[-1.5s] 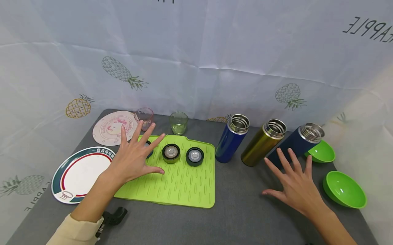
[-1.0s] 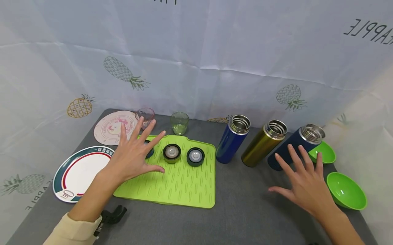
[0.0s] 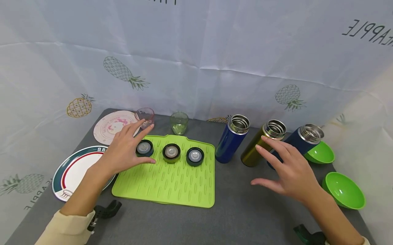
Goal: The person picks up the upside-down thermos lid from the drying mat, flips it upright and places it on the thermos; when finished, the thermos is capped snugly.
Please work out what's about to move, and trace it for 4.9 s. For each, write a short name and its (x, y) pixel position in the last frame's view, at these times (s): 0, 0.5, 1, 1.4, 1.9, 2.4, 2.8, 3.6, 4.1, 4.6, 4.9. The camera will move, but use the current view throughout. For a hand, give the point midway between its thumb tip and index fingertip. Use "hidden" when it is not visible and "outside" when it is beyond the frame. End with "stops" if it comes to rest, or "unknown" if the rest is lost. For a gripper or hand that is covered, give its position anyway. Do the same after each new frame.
blue thermos lid: (144, 148) (144, 148) (144, 148) (144, 149) (154, 146) (180, 148) (196, 152) (205, 155) (208, 156) stops
left hand: (153, 145) (147, 142) (145, 147) (143, 147) (155, 147) (181, 149) (197, 154) (207, 157) (208, 156) (206, 152) (205, 151)
right hand: (257, 167) (239, 173) (233, 172) (229, 172) (225, 168) (219, 163) (215, 158) (212, 160) (214, 159) (215, 160) (216, 162)

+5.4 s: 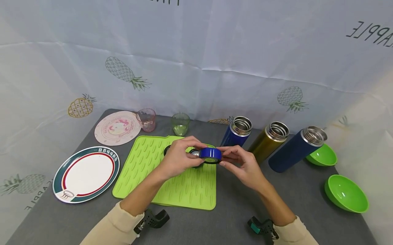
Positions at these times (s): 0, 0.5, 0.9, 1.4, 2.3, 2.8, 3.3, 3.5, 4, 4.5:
right hand: (223, 162) (220, 157) (221, 157) (222, 157) (220, 161) (219, 163) (240, 149) (247, 142) (244, 140) (238, 141)

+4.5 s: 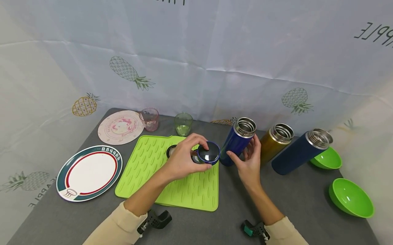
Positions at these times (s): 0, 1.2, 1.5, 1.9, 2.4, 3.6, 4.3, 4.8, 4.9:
blue thermos lid: (209, 153) (218, 121) (224, 122) (226, 127) (225, 127) (224, 130) stops
left hand: (210, 160) (217, 126) (223, 128) (225, 131) (224, 132) (234, 135) (235, 137) (231, 140) (234, 138)
right hand: (241, 143) (234, 141) (233, 143) (232, 144) stops

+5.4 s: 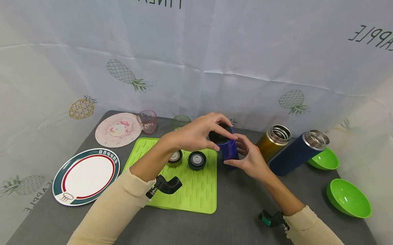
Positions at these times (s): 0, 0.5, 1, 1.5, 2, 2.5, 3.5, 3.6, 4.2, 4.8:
blue thermos lid: (222, 135) (223, 133) (221, 133) (221, 131) (219, 133) (220, 132) (219, 137) (219, 137) (222, 133) (237, 126)
left hand: (228, 145) (234, 137) (230, 141) (230, 138) (226, 144) (229, 138) (225, 148) (225, 148) (227, 142) (208, 130)

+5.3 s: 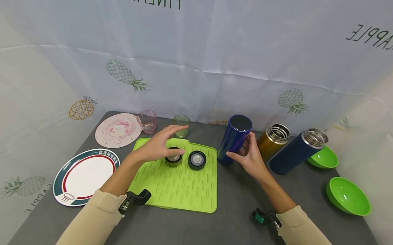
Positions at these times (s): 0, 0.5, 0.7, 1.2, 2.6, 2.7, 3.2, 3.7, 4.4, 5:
gold thermos lid: (174, 157) (174, 157) (174, 157) (175, 156) (177, 148) (179, 144) (198, 149) (208, 155) (212, 155) (214, 156)
left hand: (186, 139) (180, 150) (178, 154) (175, 156) (177, 149) (179, 147) (199, 151) (210, 158) (212, 154) (210, 151)
right hand: (235, 142) (236, 141) (236, 142) (237, 142) (249, 148) (251, 150) (241, 157) (221, 161) stops

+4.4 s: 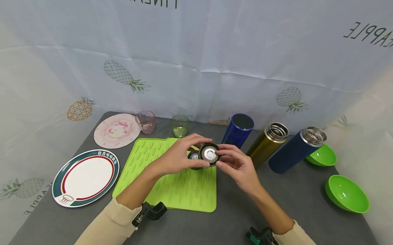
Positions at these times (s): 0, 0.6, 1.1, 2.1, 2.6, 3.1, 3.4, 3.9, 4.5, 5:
left hand: (210, 154) (209, 150) (210, 152) (213, 154) (215, 158) (214, 162) (210, 160) (208, 163) stops
right hand: (218, 160) (220, 162) (225, 158) (224, 156) (225, 159) (225, 160) (240, 158) (288, 142) (275, 146) (269, 147)

